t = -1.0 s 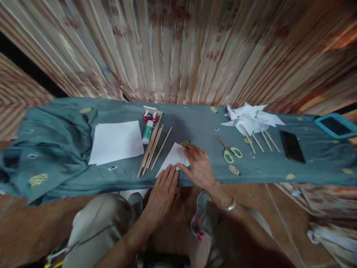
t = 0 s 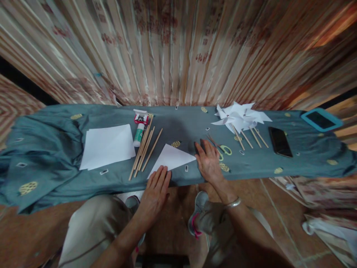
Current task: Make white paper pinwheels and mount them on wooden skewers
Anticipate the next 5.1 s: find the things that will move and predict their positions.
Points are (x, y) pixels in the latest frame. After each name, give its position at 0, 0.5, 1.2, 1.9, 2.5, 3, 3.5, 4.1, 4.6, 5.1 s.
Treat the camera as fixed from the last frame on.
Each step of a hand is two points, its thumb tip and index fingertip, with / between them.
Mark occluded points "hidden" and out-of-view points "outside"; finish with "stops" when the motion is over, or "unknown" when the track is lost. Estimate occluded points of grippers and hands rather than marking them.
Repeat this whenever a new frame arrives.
square white paper sheet: (171, 159) (171, 158) (187, 158) (173, 160) (168, 161) (168, 162) (168, 162) (171, 158) (176, 158) (176, 157)
left hand: (164, 189)/(170, 173) (165, 188)/(171, 171) (178, 178)/(185, 166) (178, 186)/(182, 172) (173, 186)/(177, 173) (171, 186)/(175, 172) (170, 186)/(175, 171) (169, 184)/(171, 171) (167, 183)/(170, 165) (167, 179)/(169, 163)
right hand: (196, 153)/(195, 143) (188, 153)/(186, 147) (203, 173)/(199, 168) (176, 158)/(172, 157) (168, 158)/(164, 158) (167, 157)/(164, 158) (166, 158)/(165, 158) (171, 156)/(171, 148) (183, 169)/(180, 163) (183, 188)/(177, 174)

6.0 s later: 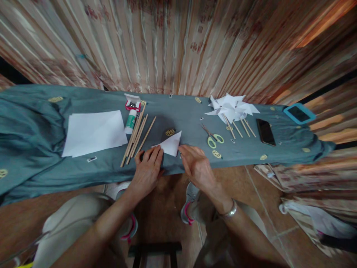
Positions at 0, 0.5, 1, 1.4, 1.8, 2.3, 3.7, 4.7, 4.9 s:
square white paper sheet: (171, 144) (169, 142) (169, 144) (168, 145) (168, 147) (169, 145) (170, 146) (167, 144) (171, 137)
left hand: (160, 167)/(164, 151) (159, 167)/(163, 151) (160, 167)/(165, 152) (160, 167)/(167, 153) (159, 167)/(167, 154) (159, 167)/(166, 153) (161, 170)/(170, 155) (161, 165)/(151, 146) (169, 163)/(163, 154)
right hand: (182, 156)/(176, 149) (166, 161)/(164, 146) (165, 164)/(167, 146) (165, 164)/(166, 146) (168, 158)/(171, 143) (163, 172)/(170, 151) (161, 173)/(169, 156) (169, 149)/(172, 136) (178, 138)/(173, 137)

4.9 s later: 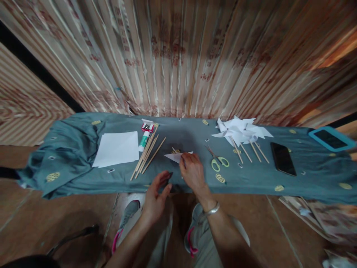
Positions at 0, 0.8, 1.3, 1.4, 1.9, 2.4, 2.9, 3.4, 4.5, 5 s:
square white paper sheet: (176, 157) (179, 138) (178, 157) (177, 158) (178, 174) (182, 178) (182, 180) (182, 175) (175, 157) (166, 154)
left hand: (171, 183)/(167, 172) (183, 144)/(179, 146) (175, 158)/(173, 156) (174, 160)/(173, 156) (173, 171)/(174, 170) (177, 176)/(178, 177) (178, 180)/(182, 176) (179, 178)/(180, 177) (163, 148)/(164, 149) (153, 147)/(156, 142)
right hand: (182, 159)/(178, 157) (189, 146)/(189, 149) (189, 143)/(184, 144) (188, 144)/(183, 144) (182, 161)/(179, 156) (187, 162)/(184, 160) (184, 168)/(182, 165) (186, 161)/(185, 164) (186, 157)/(188, 164) (204, 155)/(202, 155)

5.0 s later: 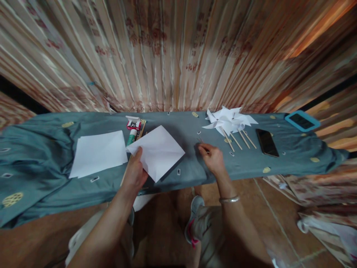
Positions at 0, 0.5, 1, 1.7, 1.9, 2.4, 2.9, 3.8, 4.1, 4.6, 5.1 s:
square white paper sheet: (157, 152) (163, 151) (169, 148) (168, 145) (152, 133) (156, 132) (159, 134) stops
green-handled scissors: (207, 151) (209, 151) (197, 153) (192, 148) (183, 162) (175, 170) stops
left hand: (142, 147)/(145, 141) (158, 151)/(158, 146) (168, 153)/(162, 147) (174, 157)/(168, 150) (162, 147)/(154, 138) (163, 149)/(157, 141) (167, 151)/(160, 143) (166, 152)/(161, 141) (166, 152)/(161, 144) stops
right hand: (197, 148)/(195, 149) (211, 157)/(212, 151) (198, 157)/(199, 152) (181, 152)/(184, 148) (178, 163)/(175, 162) (172, 180)/(167, 176) (173, 179)/(167, 176) (173, 179)/(167, 176) (172, 180)/(166, 176) (171, 181)/(167, 176) (169, 183)/(168, 176)

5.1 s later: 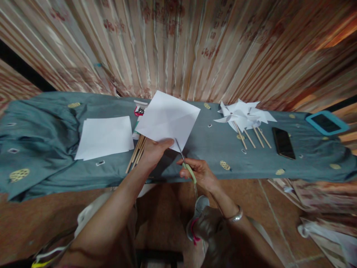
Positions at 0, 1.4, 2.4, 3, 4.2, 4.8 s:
square white paper sheet: (169, 120) (177, 127) (178, 130) (178, 129) (192, 151) (197, 137)
green-handled scissors: (185, 162) (187, 159) (187, 159) (188, 159) (221, 145) (222, 144)
left hand: (175, 140)/(170, 134) (182, 146)/(177, 140) (183, 149)/(179, 144) (184, 149)/(180, 147) (186, 168)/(184, 163) (179, 141)/(186, 141)
right hand: (177, 174)/(176, 167) (179, 168)/(179, 165) (179, 167)/(179, 165) (179, 166)/(179, 165) (211, 147)/(209, 145) (211, 142)/(212, 141)

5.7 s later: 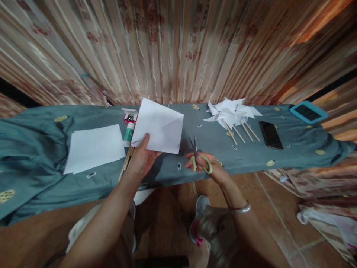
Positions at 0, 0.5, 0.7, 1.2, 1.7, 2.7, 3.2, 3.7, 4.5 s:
square white paper sheet: (158, 127) (158, 129) (159, 129) (162, 130) (162, 131) (161, 131) (160, 130) (159, 129) (167, 132)
green-handled scissors: (196, 155) (186, 165) stops
left hand: (152, 132)/(151, 126) (151, 135)/(154, 128) (150, 135)/(154, 128) (154, 136)/(157, 128) (154, 137)/(157, 129) (154, 137)/(156, 129) (153, 135)/(154, 127) (152, 135)/(153, 127) (159, 137)/(161, 130)
right hand: (194, 156)/(186, 158) (184, 173)/(177, 173) (185, 174)/(177, 174) (185, 173)/(177, 173) (184, 174)/(177, 174) (184, 175)/(179, 174) (182, 177)/(179, 174) stops

